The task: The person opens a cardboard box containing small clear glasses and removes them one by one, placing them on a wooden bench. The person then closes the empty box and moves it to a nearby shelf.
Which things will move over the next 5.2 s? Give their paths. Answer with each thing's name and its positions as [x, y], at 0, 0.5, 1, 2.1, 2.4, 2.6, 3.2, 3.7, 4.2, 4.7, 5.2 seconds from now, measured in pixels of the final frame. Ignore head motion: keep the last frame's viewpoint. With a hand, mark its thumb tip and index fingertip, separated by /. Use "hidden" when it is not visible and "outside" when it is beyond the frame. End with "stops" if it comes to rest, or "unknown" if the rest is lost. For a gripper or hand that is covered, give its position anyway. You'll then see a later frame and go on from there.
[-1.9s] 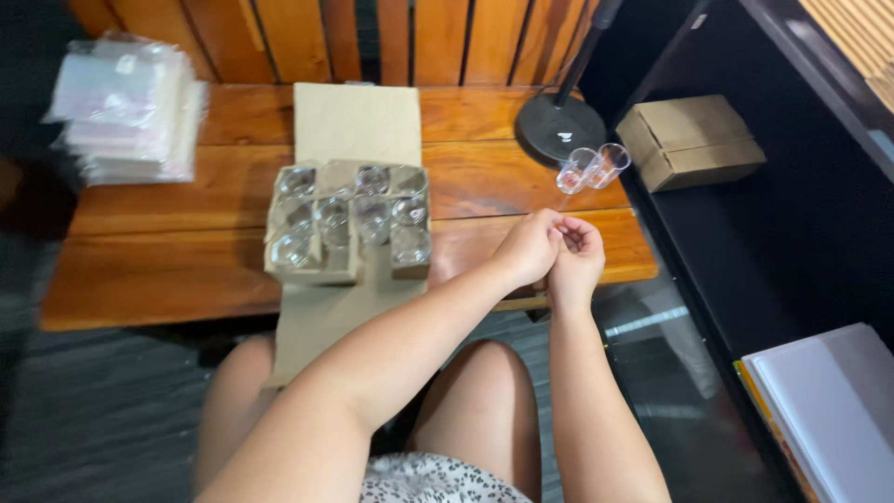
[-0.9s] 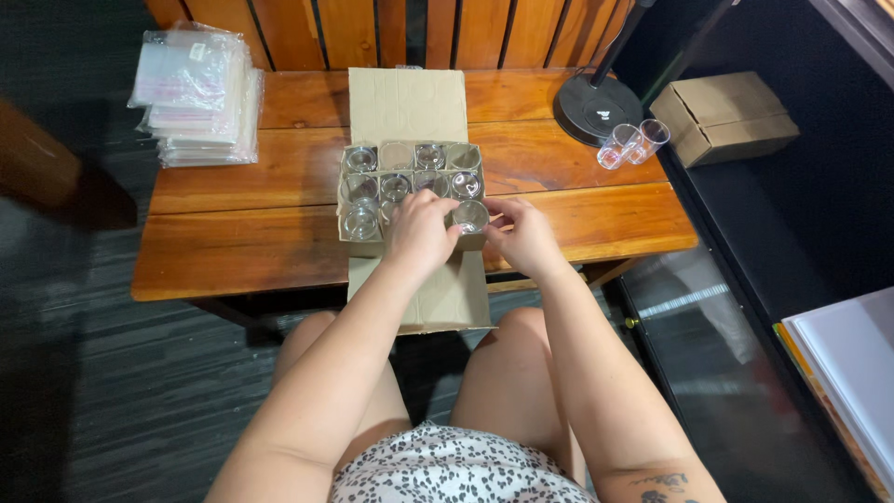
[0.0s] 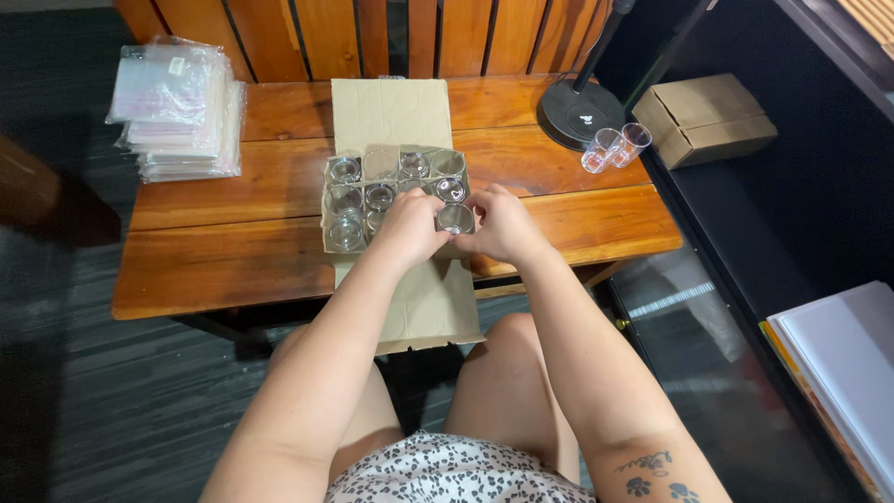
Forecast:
small clear glass: [454, 221] [489, 197] [555, 187] [569, 161] [569, 157] [572, 155] stops
left hand: [445, 246]/[442, 219] [481, 221]/[480, 185] [564, 198]/[560, 166] [583, 160]/[572, 144] [587, 162]/[566, 158] [591, 166]/[569, 162] [595, 165]/[571, 157] [576, 178]/[572, 182] [460, 209]/[446, 195] [367, 228]/[363, 199] [371, 219]/[369, 198]
right hand: [456, 249]/[467, 220] [489, 226]/[503, 187] [541, 216]/[576, 176] [565, 168]/[598, 147] [570, 164]/[592, 159] [574, 165]/[589, 163] [576, 169]/[581, 169] [564, 179]/[567, 175] [442, 200]/[446, 192] [388, 221]/[381, 196] [376, 228]/[375, 195]

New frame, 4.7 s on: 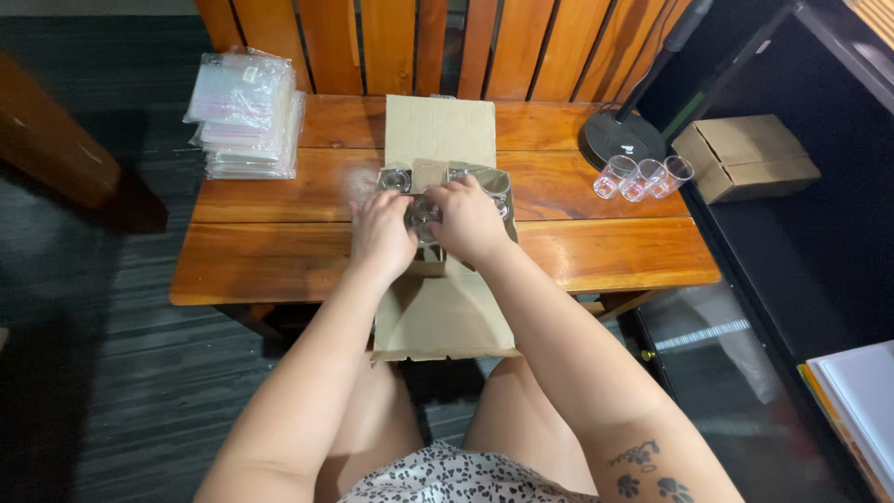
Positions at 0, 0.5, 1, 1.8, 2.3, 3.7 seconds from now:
small clear glass: [422, 214] [423, 212] [424, 212] [466, 185] [574, 195] [684, 213]
left hand: [416, 238]/[414, 210] [420, 230]/[420, 210] [415, 222]/[421, 205] [446, 190]/[439, 189] [575, 186]/[561, 196] [707, 230]/[688, 202]
right hand: [437, 233]/[433, 208] [425, 238]/[426, 207] [424, 238]/[427, 207] [464, 212]/[480, 169] [566, 221]/[603, 194] [675, 220]/[707, 208]

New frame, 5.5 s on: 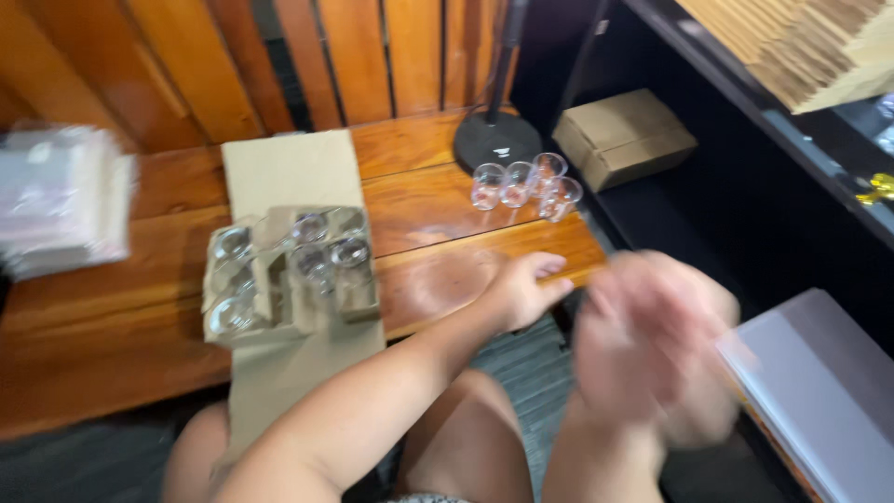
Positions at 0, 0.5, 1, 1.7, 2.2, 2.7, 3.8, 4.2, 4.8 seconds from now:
small clear glass: [233, 313] [233, 313] [233, 313] [233, 319] [232, 321] [227, 291] [461, 247] [520, 231] [529, 213]
left hand: [579, 287]/[571, 263] [427, 358]/[432, 328] [245, 336]/[240, 312] [226, 338]/[222, 317] [224, 340]/[219, 320] [228, 308]/[204, 290] [469, 281]/[457, 247] [533, 261]/[513, 230] [543, 241]/[520, 214]

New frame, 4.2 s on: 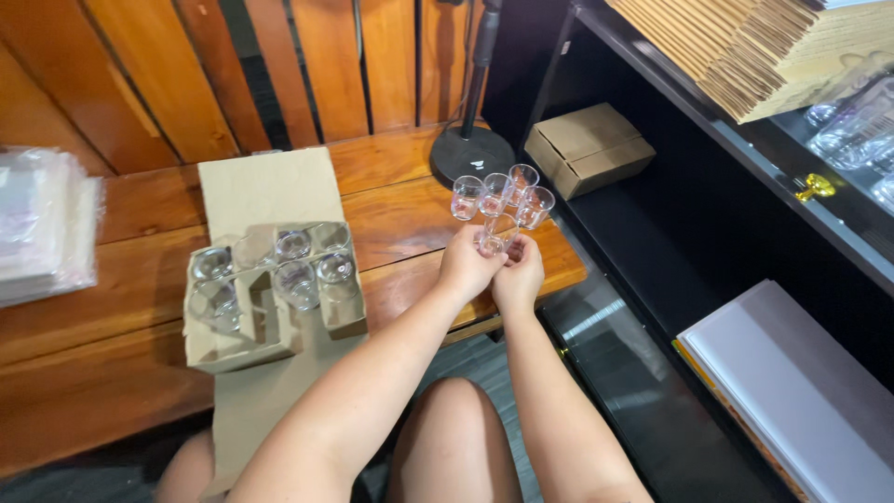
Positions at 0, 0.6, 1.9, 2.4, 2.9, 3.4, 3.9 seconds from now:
small clear glass: [497, 235] [504, 218] stops
small clear glass: [296, 284] [296, 284] [296, 284] [296, 284] [290, 280] [293, 276] [300, 262]
left hand: [511, 262]/[491, 234] [520, 242]/[497, 218] [483, 283]/[466, 255] [335, 315]/[315, 283] [283, 315]/[271, 283] [283, 308]/[273, 289] [287, 301]/[273, 263]
right hand: [481, 250]/[512, 238] [492, 236]/[523, 224] [459, 264]/[470, 257] [313, 298]/[320, 284] [298, 314]/[305, 274] [300, 312]/[306, 276] [302, 300]/[310, 254]

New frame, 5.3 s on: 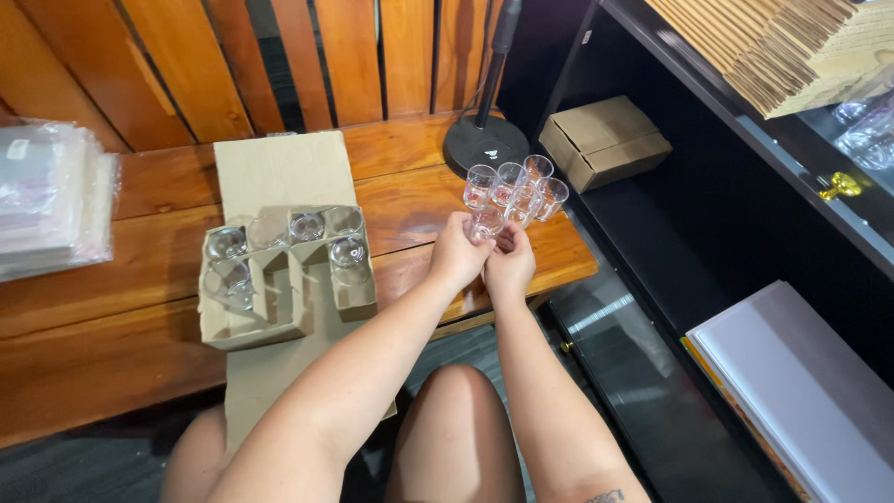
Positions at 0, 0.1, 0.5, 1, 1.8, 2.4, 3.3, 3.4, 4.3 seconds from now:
small clear glass: [348, 253] [348, 253] [348, 253] [348, 253] [348, 253] [348, 253] [338, 253] [337, 254] [388, 222]
left hand: [502, 250]/[477, 219] [501, 244]/[479, 218] [500, 237]/[468, 219] [498, 234]/[478, 220] [504, 236]/[489, 231] [416, 243]/[407, 228] [334, 285]/[331, 264] [333, 284]/[330, 263] [378, 229]/[357, 225]
right hand: [480, 245]/[504, 224] [478, 239]/[505, 221] [483, 232]/[506, 226] [482, 231]/[494, 232] [478, 231]/[487, 236] [399, 235]/[403, 232] [341, 283]/[340, 243] [340, 284]/[339, 244] [388, 248]/[414, 209]

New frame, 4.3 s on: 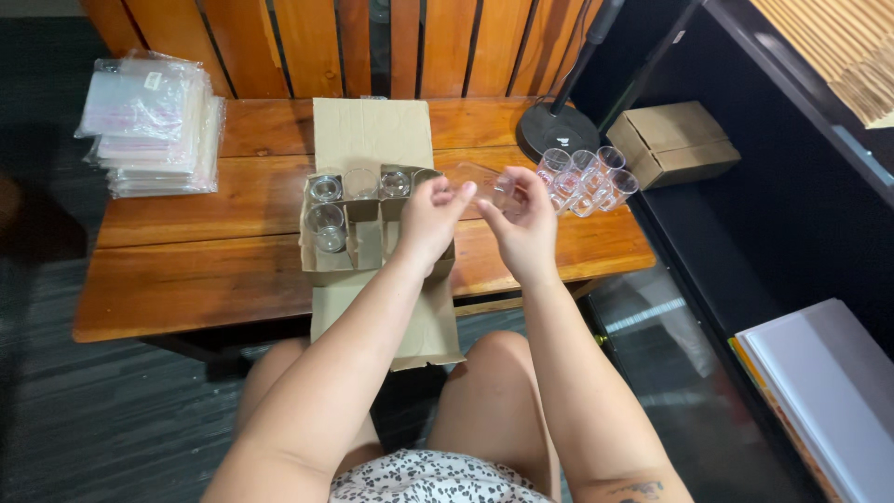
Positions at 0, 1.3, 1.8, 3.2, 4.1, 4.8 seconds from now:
small clear glass: [483, 187] [626, 234] [632, 220] stops
left hand: [476, 192]/[448, 188] [643, 257]/[620, 228] [643, 241]/[622, 222] [616, 266]/[605, 243] [324, 251]/[308, 221] [324, 250]/[314, 215]
right hand: [483, 210]/[512, 177] [613, 248]/[645, 233] [615, 228]/[651, 217] [587, 244]/[611, 231] [351, 252]/[353, 219] [333, 259]/[341, 223]

